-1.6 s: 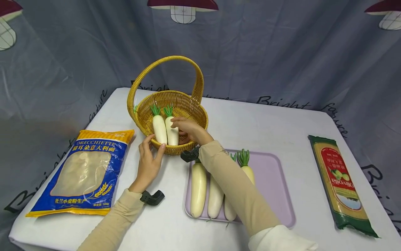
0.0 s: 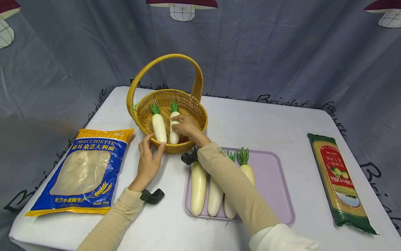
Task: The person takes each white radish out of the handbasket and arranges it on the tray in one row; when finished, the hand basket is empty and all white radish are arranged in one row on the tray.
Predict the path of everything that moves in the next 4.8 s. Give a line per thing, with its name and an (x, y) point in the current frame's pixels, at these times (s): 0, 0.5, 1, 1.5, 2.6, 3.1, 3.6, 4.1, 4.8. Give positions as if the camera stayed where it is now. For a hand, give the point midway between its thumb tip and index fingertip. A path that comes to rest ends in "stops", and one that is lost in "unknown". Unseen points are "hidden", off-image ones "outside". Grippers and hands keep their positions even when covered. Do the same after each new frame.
white radish with green top: (175, 126) (173, 119) (182, 114) (233, 129) (262, 189) stops
right hand: (175, 123) (176, 114) (189, 108) (244, 124) (269, 183) (266, 186) (268, 187) (269, 177) (228, 145)

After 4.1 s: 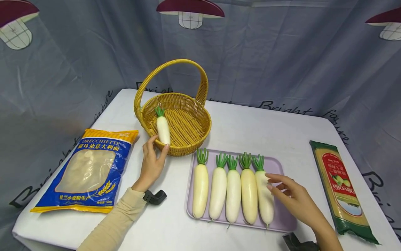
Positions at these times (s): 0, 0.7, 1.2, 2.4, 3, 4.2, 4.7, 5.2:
white radish with green top: (163, 129) (163, 129) (163, 129) (163, 129) (162, 129) (164, 129) (167, 123) (194, 117)
right hand: (271, 182) (231, 149) (197, 117) (164, 130) (164, 133) (165, 134) (170, 121) (201, 115)

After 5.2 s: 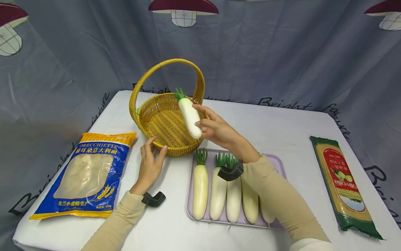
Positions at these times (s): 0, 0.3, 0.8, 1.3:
white radish with green top: (190, 117) (234, 129) (277, 175) (284, 195)
right hand: (198, 115) (243, 129) (284, 175) (286, 197)

